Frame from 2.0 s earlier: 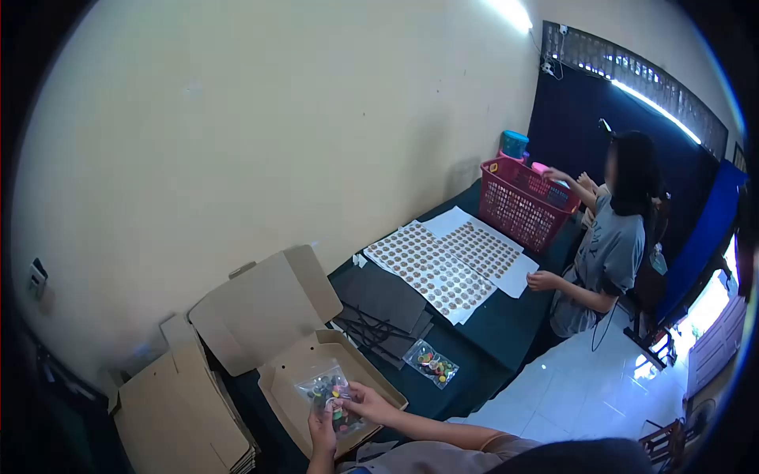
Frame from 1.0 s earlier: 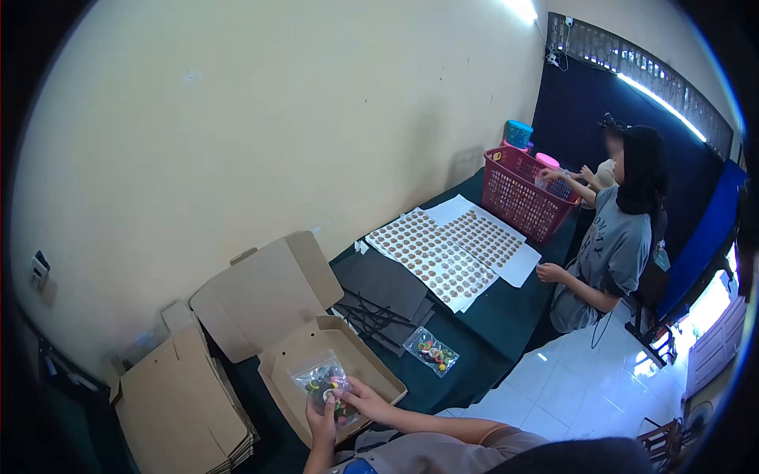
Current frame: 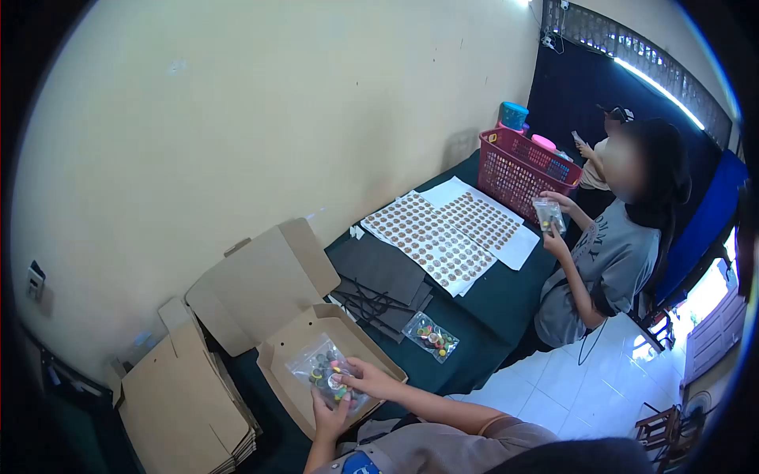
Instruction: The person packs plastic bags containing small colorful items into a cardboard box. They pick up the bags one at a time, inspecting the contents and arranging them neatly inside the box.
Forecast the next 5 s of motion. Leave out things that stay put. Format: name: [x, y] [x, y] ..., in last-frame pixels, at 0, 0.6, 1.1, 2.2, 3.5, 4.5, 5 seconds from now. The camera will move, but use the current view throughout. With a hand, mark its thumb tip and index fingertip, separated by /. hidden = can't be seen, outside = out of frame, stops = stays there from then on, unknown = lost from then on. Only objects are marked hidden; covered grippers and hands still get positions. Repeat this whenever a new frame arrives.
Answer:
clear zip bag of colorful items: [328, 374] [325, 375] [327, 377] [331, 381] [361, 403] [334, 399] [355, 357]
left hand: [346, 394]/[326, 376] [342, 392]/[322, 377] [338, 390]/[319, 374] [347, 394]/[330, 380] [338, 395]/[339, 395] [318, 388]/[317, 381] [306, 389]/[306, 376]
right hand: [337, 379]/[332, 365] [331, 373]/[327, 362] [332, 376]/[330, 372] [334, 381]/[334, 376] [355, 386]/[354, 393] [327, 379]/[321, 380] [371, 335]/[356, 341]

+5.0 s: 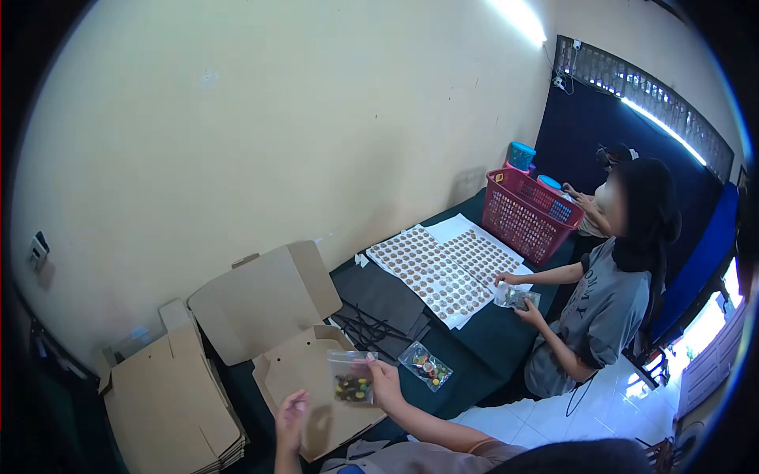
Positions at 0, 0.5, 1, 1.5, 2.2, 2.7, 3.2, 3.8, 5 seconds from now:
clear zip bag of colorful items: [352, 378] [332, 413] [339, 404] [325, 398] [321, 395] [333, 408] [320, 415] [312, 422] [291, 424]
clear zip bag of bright colorful items: [426, 366] [426, 366] [426, 366] [426, 366] [426, 366] [426, 366] [426, 366] [426, 366] [330, 383]
left hand: [303, 404]/[303, 391] [325, 406]/[321, 392] [321, 409]/[322, 397] [328, 407]/[323, 398] [340, 409]/[322, 399] [326, 403]/[325, 399] [293, 405]/[295, 398] [330, 436]/[309, 419] [327, 389]/[328, 382]
right hand: [370, 358]/[355, 363] [327, 395]/[324, 387] [345, 387]/[337, 392] [335, 407]/[328, 394] [332, 395]/[328, 397] [342, 394]/[336, 393] [335, 414]/[331, 408] [366, 379]/[359, 374] [343, 382]/[340, 373]

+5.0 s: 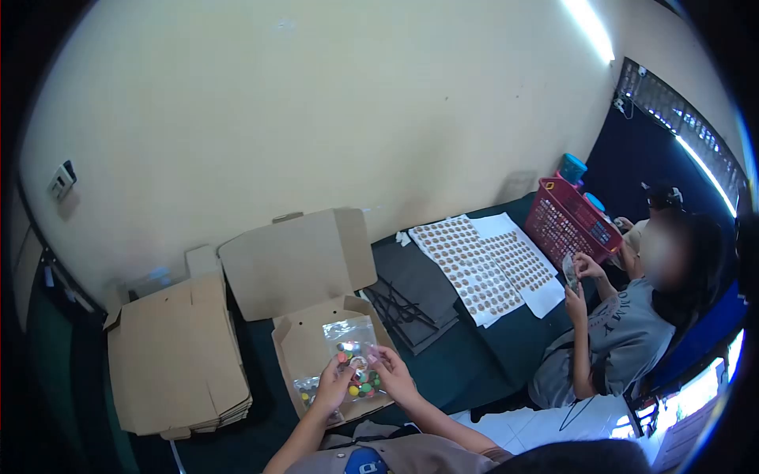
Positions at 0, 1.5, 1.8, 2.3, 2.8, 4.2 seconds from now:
clear zip bag of bright colorful items: [355, 358] [351, 373] [361, 389] [356, 389] [357, 388] [357, 379]
left hand: [353, 364]/[353, 357] [345, 386]/[344, 376] [359, 411]/[352, 388] [362, 412]/[350, 388] [366, 415]/[354, 385] [363, 404]/[354, 385]
right hand: [371, 359]/[368, 350] [361, 383]/[356, 360] [371, 401]/[361, 384] [362, 404]/[356, 386] [359, 403]/[356, 384] [363, 392]/[356, 377]

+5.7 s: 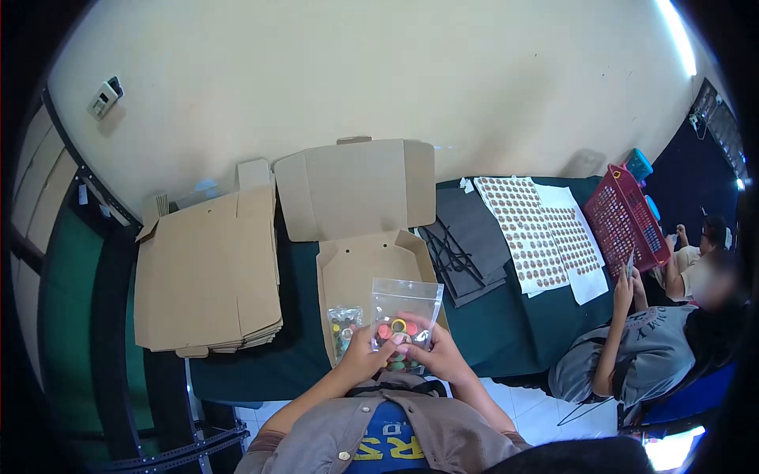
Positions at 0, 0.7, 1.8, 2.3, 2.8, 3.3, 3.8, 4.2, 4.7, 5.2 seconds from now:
clear zip bag of bright colorful items: [404, 322] [421, 336] [391, 305] [409, 329] [418, 311] [379, 308] [378, 318] [382, 316] [387, 324] [379, 331]
left hand: [397, 340]/[398, 333] [421, 356]/[416, 316] [407, 348]/[391, 303] [390, 327]/[391, 322] [373, 317]/[361, 286] [381, 313]/[372, 293] [367, 314]/[370, 299] [394, 335]/[379, 300] [390, 330]/[389, 317] [367, 312]/[366, 319]
right hand: [404, 344]/[399, 321] [431, 326]/[427, 325] [393, 318]/[397, 295] [415, 319]/[406, 317] [431, 291]/[418, 280] [402, 310]/[408, 278] [392, 320]/[382, 304] [398, 317]/[393, 306] [410, 301]/[406, 307] [392, 310]/[383, 308]

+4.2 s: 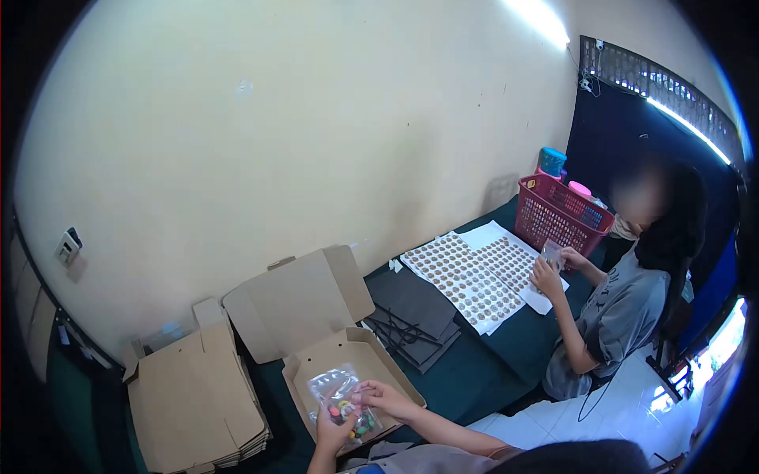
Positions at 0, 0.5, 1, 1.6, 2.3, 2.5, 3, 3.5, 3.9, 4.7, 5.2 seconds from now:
clear zip bag of bright colorful items: [344, 403] [353, 407] [346, 415] [335, 404] [344, 415] [343, 417] [335, 423] [365, 402] [363, 410] [350, 423] [347, 421]
left hand: [359, 415]/[337, 391] [358, 412]/[354, 402] [329, 403]/[331, 409] [346, 410]/[328, 385] [322, 409]/[334, 408] [311, 409]/[327, 409] [293, 404]/[308, 409] [323, 415]/[328, 410] [337, 423]/[340, 420] [337, 425]/[331, 420] [338, 427]/[327, 415]
right hand: [356, 399]/[351, 392] [365, 384]/[365, 389] [351, 396]/[345, 396] [343, 398]/[334, 386] [345, 396]/[342, 398] [345, 393]/[340, 400] [338, 397]/[328, 417] [371, 396]/[371, 398] [374, 408]/[375, 410] [360, 422]/[365, 422] [403, 368]/[399, 366]

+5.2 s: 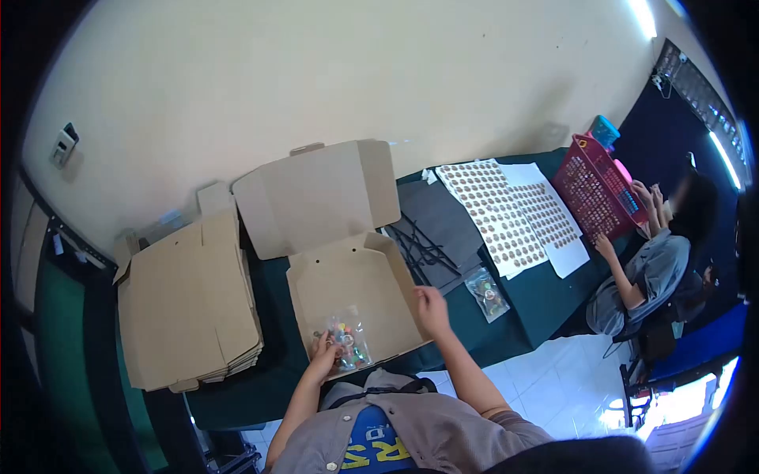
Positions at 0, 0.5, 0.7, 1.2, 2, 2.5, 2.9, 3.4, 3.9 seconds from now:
clear zip bag of bright colorful items: [347, 340] [347, 340] [346, 339] [353, 345] [341, 341] [332, 337] stops
clear zip bag of dark and green items: [486, 295] [477, 309] [473, 312] [445, 280] [359, 324] [360, 324] [366, 324] [375, 322] [364, 325]
left hand: [337, 345]/[327, 329] [339, 346]/[339, 329] [336, 343]/[337, 332] [347, 330]/[345, 313] [355, 330]/[353, 321] [358, 332]/[358, 324] [370, 344]/[361, 327] [379, 345]/[369, 329] [359, 334]/[362, 328]
right hand: [422, 293]/[418, 290] [481, 314]/[489, 314] [474, 318]/[490, 313] [445, 294]/[446, 288] [368, 331]/[364, 322] [373, 327]/[366, 322] [376, 322]/[370, 312] [384, 316]/[379, 307] [377, 326]/[371, 312]

